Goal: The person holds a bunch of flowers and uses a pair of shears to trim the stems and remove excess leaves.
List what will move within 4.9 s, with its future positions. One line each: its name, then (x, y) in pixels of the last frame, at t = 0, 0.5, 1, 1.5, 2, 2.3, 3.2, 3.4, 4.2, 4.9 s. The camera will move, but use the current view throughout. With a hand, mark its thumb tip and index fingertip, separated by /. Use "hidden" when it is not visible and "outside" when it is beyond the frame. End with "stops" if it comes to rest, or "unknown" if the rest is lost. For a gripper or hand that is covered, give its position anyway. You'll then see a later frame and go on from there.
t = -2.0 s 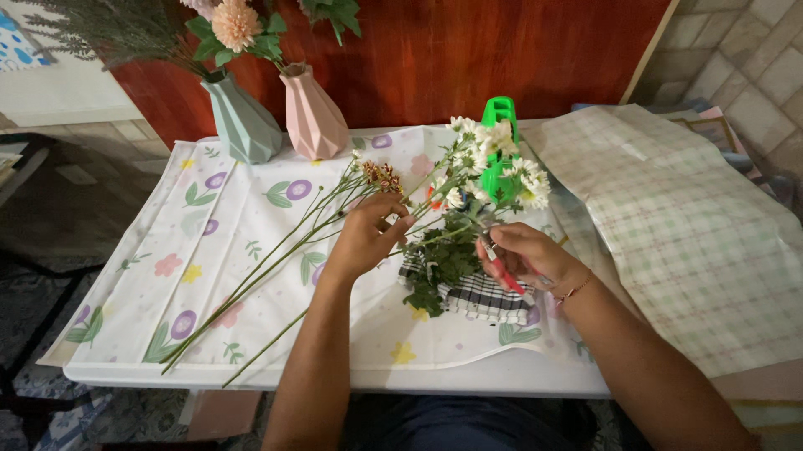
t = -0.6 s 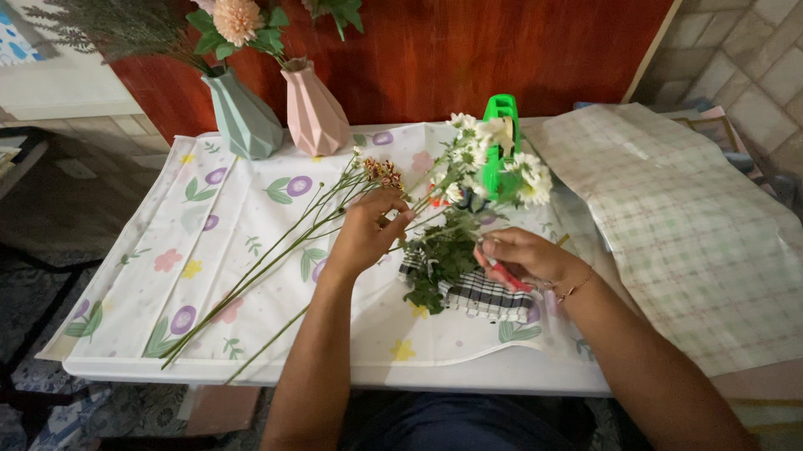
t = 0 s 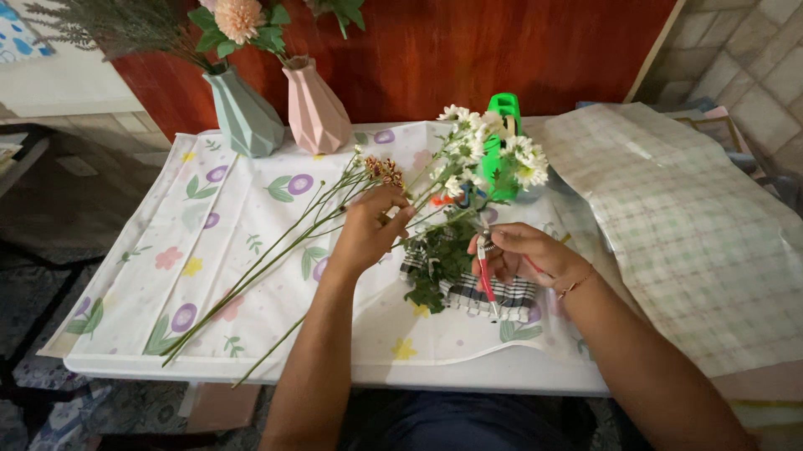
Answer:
white daisy flower stem: (457, 178) (472, 190) (453, 176) (458, 178) (460, 180) (459, 180) (469, 187) (469, 187) (469, 187) (463, 191)
red-handled shears: (484, 262) (497, 263) (487, 283) (490, 281) (502, 282) (504, 259) (494, 259) (495, 258) (490, 257) (469, 251)
left hand: (410, 208)/(409, 211) (421, 220)/(417, 221) (408, 205)/(407, 207) (410, 207)/(411, 210) (414, 207)/(410, 210) (413, 208)/(412, 210) (418, 214)/(418, 218) (420, 214)/(418, 218) (420, 213)/(419, 218) (426, 225)/(423, 223)
right hand: (494, 235)/(472, 251) (491, 236)/(484, 261) (484, 268)/(481, 290) (487, 265)/(480, 278) (497, 260)/(484, 266) (514, 242)/(493, 243) (493, 236)/(483, 252) (489, 232)/(483, 249) (488, 235)/(480, 251) (470, 223)/(462, 227)

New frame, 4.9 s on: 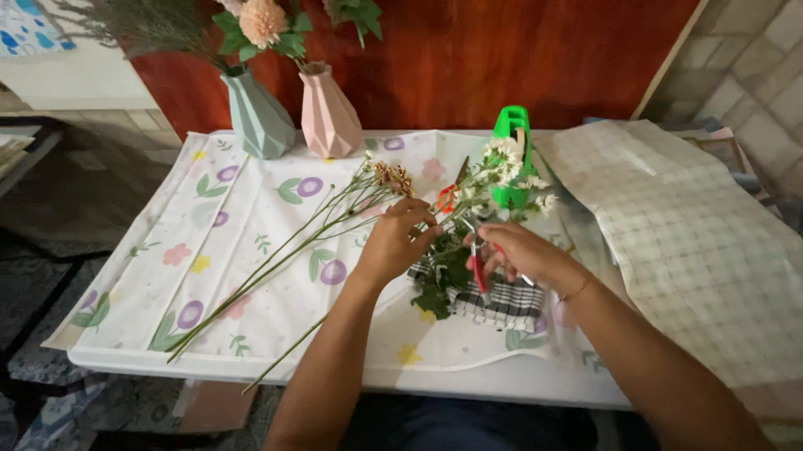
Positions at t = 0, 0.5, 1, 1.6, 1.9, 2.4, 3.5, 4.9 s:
right hand: (481, 230)/(471, 233) (475, 230)/(485, 252) (482, 225)/(486, 256) (483, 229)/(476, 242) (480, 226)/(474, 239) (485, 223)/(480, 227) (483, 212)/(467, 231) (488, 217)/(479, 237)

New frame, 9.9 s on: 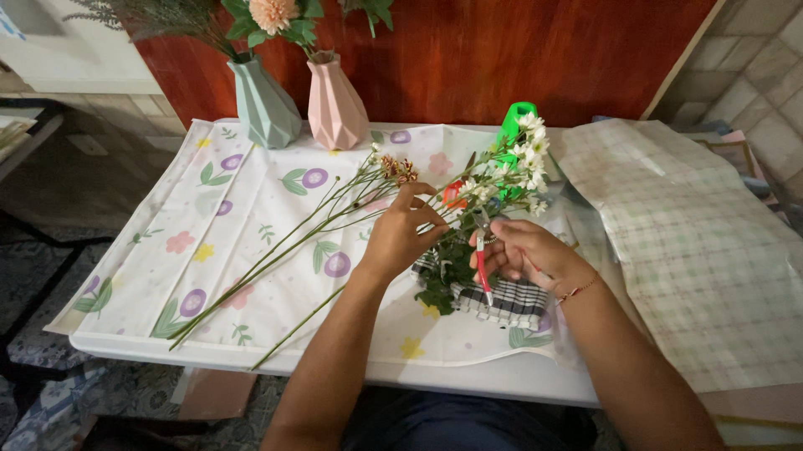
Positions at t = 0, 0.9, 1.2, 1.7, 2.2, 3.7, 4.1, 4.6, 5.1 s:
right hand: (490, 224)/(481, 240) (487, 225)/(482, 243) (484, 233)/(474, 253) (484, 222)/(472, 252) (486, 219)/(477, 246) (479, 230)/(479, 243) (480, 236)/(476, 245) (485, 233)/(474, 247) (478, 235)/(466, 247)

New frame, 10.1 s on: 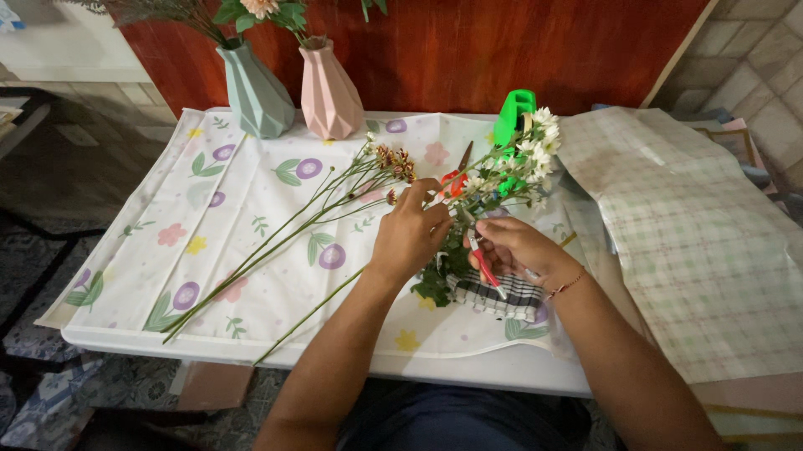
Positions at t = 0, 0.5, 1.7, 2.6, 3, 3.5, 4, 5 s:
red-handled shears: (479, 254) (479, 255) (488, 226) (487, 239) (489, 241) (501, 244) (494, 243) (501, 243)
right hand: (476, 225)/(464, 241) (476, 226)/(467, 240) (512, 201)/(489, 210) (496, 213)/(487, 220) (499, 211)/(489, 223) (498, 217)/(488, 227) stops

